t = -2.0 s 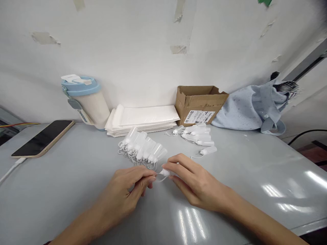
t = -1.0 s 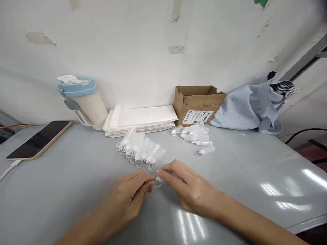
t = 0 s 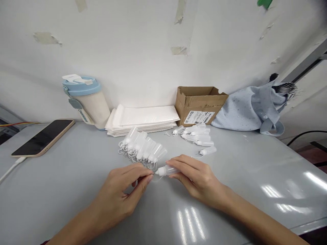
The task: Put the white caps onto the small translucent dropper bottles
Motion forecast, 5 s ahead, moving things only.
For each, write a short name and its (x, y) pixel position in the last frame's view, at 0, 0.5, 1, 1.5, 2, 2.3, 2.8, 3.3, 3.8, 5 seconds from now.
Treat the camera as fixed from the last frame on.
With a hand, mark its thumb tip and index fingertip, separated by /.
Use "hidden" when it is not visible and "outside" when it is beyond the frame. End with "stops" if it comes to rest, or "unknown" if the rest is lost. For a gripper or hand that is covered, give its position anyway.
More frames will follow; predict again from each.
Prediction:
small translucent dropper bottle with white cap: (167, 170) (166, 174) (167, 174) (167, 173) (166, 178) (163, 162) stops
small translucent dropper bottle with white cap: (208, 150) (208, 150) (208, 150) (208, 150) (208, 150) (208, 150) (208, 151) (204, 151) (176, 171) (170, 176)
left hand: (150, 176)/(153, 182) (150, 179)/(156, 184) (149, 180)/(156, 179) (149, 178)/(154, 180) (151, 181)/(157, 187) (147, 171)/(149, 175) (144, 162)/(139, 171) (143, 161)/(140, 167) (153, 172)/(156, 169) (153, 178)/(160, 183)
right hand: (174, 173)/(165, 165) (174, 175)/(165, 171) (173, 177)/(164, 168) (173, 175)/(165, 168) (171, 181)/(162, 173) (174, 172)/(173, 157) (215, 153)/(205, 153) (204, 153)/(200, 153) (176, 176)/(170, 172) (175, 180)/(164, 175)

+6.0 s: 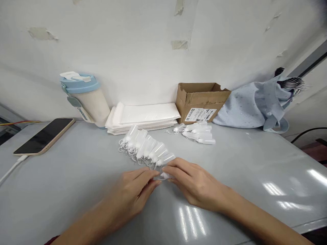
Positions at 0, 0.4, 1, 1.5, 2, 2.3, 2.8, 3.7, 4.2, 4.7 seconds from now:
small translucent dropper bottle with white cap: (168, 175) (169, 174) (167, 177) (166, 178) (168, 173) (166, 176) (166, 174) (150, 149) hidden hidden
left hand: (157, 180)/(161, 178) (154, 177)/(159, 180) (154, 182)/(161, 185) (154, 183)/(161, 184) (152, 178)/(157, 181) (153, 178)/(157, 184) (152, 176)/(157, 180) (147, 168)/(147, 169) (145, 164)/(143, 172) (141, 160)/(136, 174)
right hand: (175, 177)/(163, 173) (176, 175)/(163, 171) (178, 178)/(161, 177) (176, 179)/(161, 177) (172, 176)/(162, 170) (174, 178)/(160, 175) (169, 179)/(160, 170) (203, 140)/(196, 136) (192, 140)/(189, 135) (195, 137)/(189, 131)

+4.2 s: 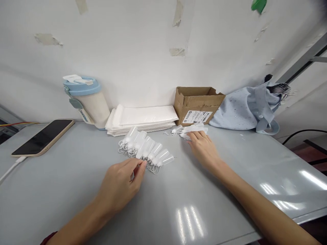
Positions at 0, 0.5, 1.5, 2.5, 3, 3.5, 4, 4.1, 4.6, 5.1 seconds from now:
small translucent dropper bottle with white cap: hidden (190, 135) (175, 155) (171, 162) (170, 164) (168, 165) (169, 164) (169, 165) (169, 167) (169, 168)
left hand: (144, 164)/(142, 172) (140, 160)/(135, 174) (146, 166)/(151, 159) (145, 170)/(156, 168) (147, 173)/(157, 168) (148, 173)/(156, 169) (149, 172)/(152, 177) (148, 172)/(152, 177) (151, 176)/(157, 179) (151, 176)/(158, 177)
right hand: (189, 141)/(186, 136) (192, 138)/(186, 132) (182, 158)/(175, 150) (178, 165)/(170, 157) (179, 168)/(168, 161) (176, 169)/(165, 163) (176, 166)/(168, 159) (176, 167)/(168, 161) (175, 170)/(167, 164) (174, 169)/(166, 165)

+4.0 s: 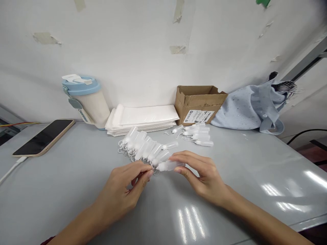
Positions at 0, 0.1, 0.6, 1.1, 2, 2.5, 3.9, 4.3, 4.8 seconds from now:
small translucent dropper bottle with white cap: (170, 165) (170, 166) (170, 169) (170, 170) (160, 155) stops
small translucent dropper bottle with white cap: (171, 145) (171, 145) (171, 145) (171, 145) (174, 149) (179, 140) (170, 161) stops
left hand: (149, 173)/(152, 178) (149, 174)/(153, 179) (151, 178)/(157, 181) (152, 177)/(158, 179) (146, 164)/(146, 169) (147, 164)/(140, 176) (150, 169)/(153, 176) (150, 169)/(155, 174) (150, 169)/(155, 174)
right hand: (177, 168)/(168, 161) (177, 169)/(169, 162) (176, 172)/(167, 165) (175, 171)/(167, 166) (177, 152)/(171, 148) (186, 140)/(180, 139) (178, 154)/(169, 160) (178, 155)/(169, 161) (177, 156)/(169, 163)

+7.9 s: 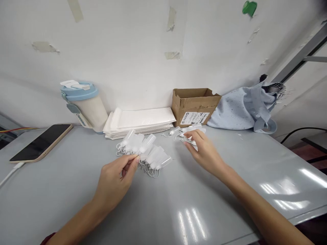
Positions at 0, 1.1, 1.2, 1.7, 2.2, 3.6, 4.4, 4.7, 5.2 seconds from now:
small translucent dropper bottle with white cap: hidden hidden hidden (188, 137) (172, 159) (169, 168) (166, 171) stops
left hand: (138, 159)/(139, 164) (138, 159)/(137, 165) (138, 158)/(137, 165) (140, 160)/(139, 167) (147, 171)/(151, 164) (148, 175)/(155, 176) (150, 178)/(158, 175) (149, 178)/(158, 176) (150, 176)/(155, 176)
right hand: (187, 142)/(184, 137) (196, 140)/(184, 135) (197, 140)/(185, 135) (189, 138)/(183, 135) (177, 157)/(170, 158) (172, 166)/(165, 166) (171, 170)/(162, 169) (170, 172)/(162, 170) (171, 170)/(163, 167)

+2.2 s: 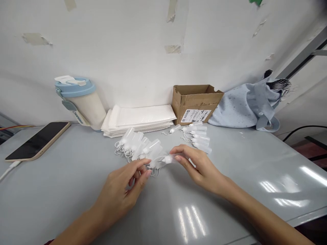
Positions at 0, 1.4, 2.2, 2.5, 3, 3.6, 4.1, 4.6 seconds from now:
small translucent dropper bottle with white cap: (173, 159) (169, 167) (166, 171) (165, 172) (167, 170) (166, 175) (167, 171) (166, 175)
left hand: (146, 171)/(151, 164) (147, 175)/(155, 176) (149, 178)/(158, 175) (149, 178)/(157, 176) (149, 176)/(154, 175) (148, 181)/(155, 180) (151, 179)/(154, 174) (149, 182)/(155, 182)
right hand: (177, 157)/(170, 157) (173, 165)/(165, 165) (171, 170)/(162, 168) (171, 172)/(161, 170) (172, 169)/(163, 166) (172, 173)/(161, 174) (174, 172)/(163, 169) (171, 174)/(162, 174)

